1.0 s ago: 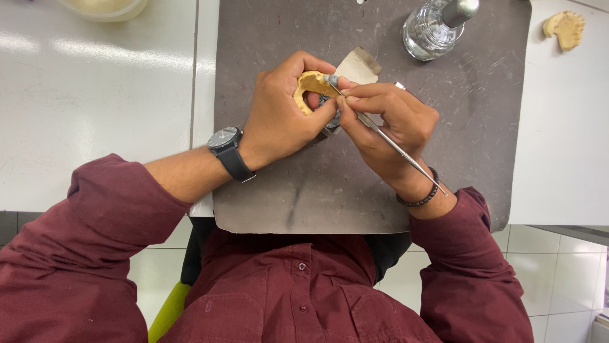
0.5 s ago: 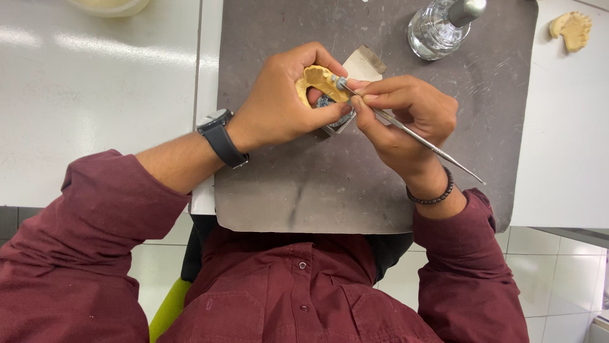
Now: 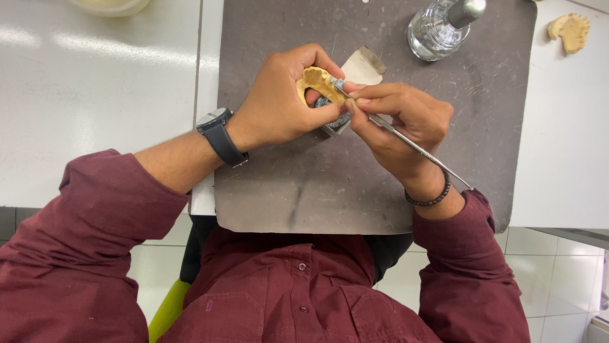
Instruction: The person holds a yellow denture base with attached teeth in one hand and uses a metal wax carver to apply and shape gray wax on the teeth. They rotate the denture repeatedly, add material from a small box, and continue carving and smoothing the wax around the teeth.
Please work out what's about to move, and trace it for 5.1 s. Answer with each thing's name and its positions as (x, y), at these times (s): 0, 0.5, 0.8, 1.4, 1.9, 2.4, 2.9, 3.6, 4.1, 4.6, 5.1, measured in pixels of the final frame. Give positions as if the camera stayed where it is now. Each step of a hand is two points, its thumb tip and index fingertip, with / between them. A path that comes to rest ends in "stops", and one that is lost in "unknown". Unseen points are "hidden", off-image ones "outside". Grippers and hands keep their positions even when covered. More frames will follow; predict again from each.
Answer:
right hand: (350, 100)/(365, 102) (348, 103)/(361, 103) (343, 105)/(359, 105) (341, 107)/(357, 107) (340, 108)/(355, 109) (338, 109)/(353, 107) (342, 107)/(358, 110) (342, 106)/(359, 109) (339, 108)/(355, 108) stops

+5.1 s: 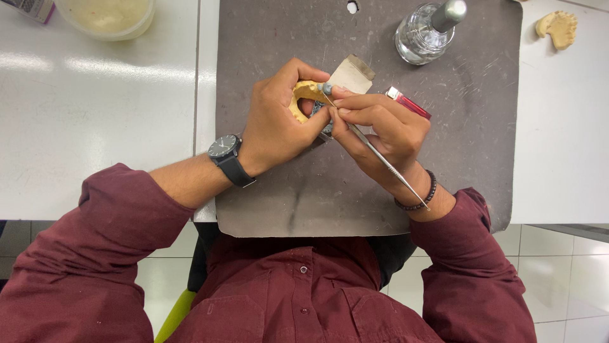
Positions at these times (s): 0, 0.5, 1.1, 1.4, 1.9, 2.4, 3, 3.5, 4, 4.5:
left hand: (332, 106)/(323, 80) (337, 103)/(323, 69) (327, 92)/(326, 62) (332, 94)/(330, 70) (328, 98)/(323, 78) (321, 100)/(317, 82) (318, 98)/(317, 81) (323, 96)/(320, 75) (331, 104)/(324, 73) (336, 103)/(332, 72)
right hand: (333, 112)/(346, 114) (379, 88)/(368, 76) (413, 67)/(374, 82) (346, 92)/(347, 77) (333, 100)/(345, 93) (327, 100)/(337, 98) (327, 101)/(338, 100) (330, 104)/(343, 103) (379, 75)/(381, 70) (407, 89)/(366, 74)

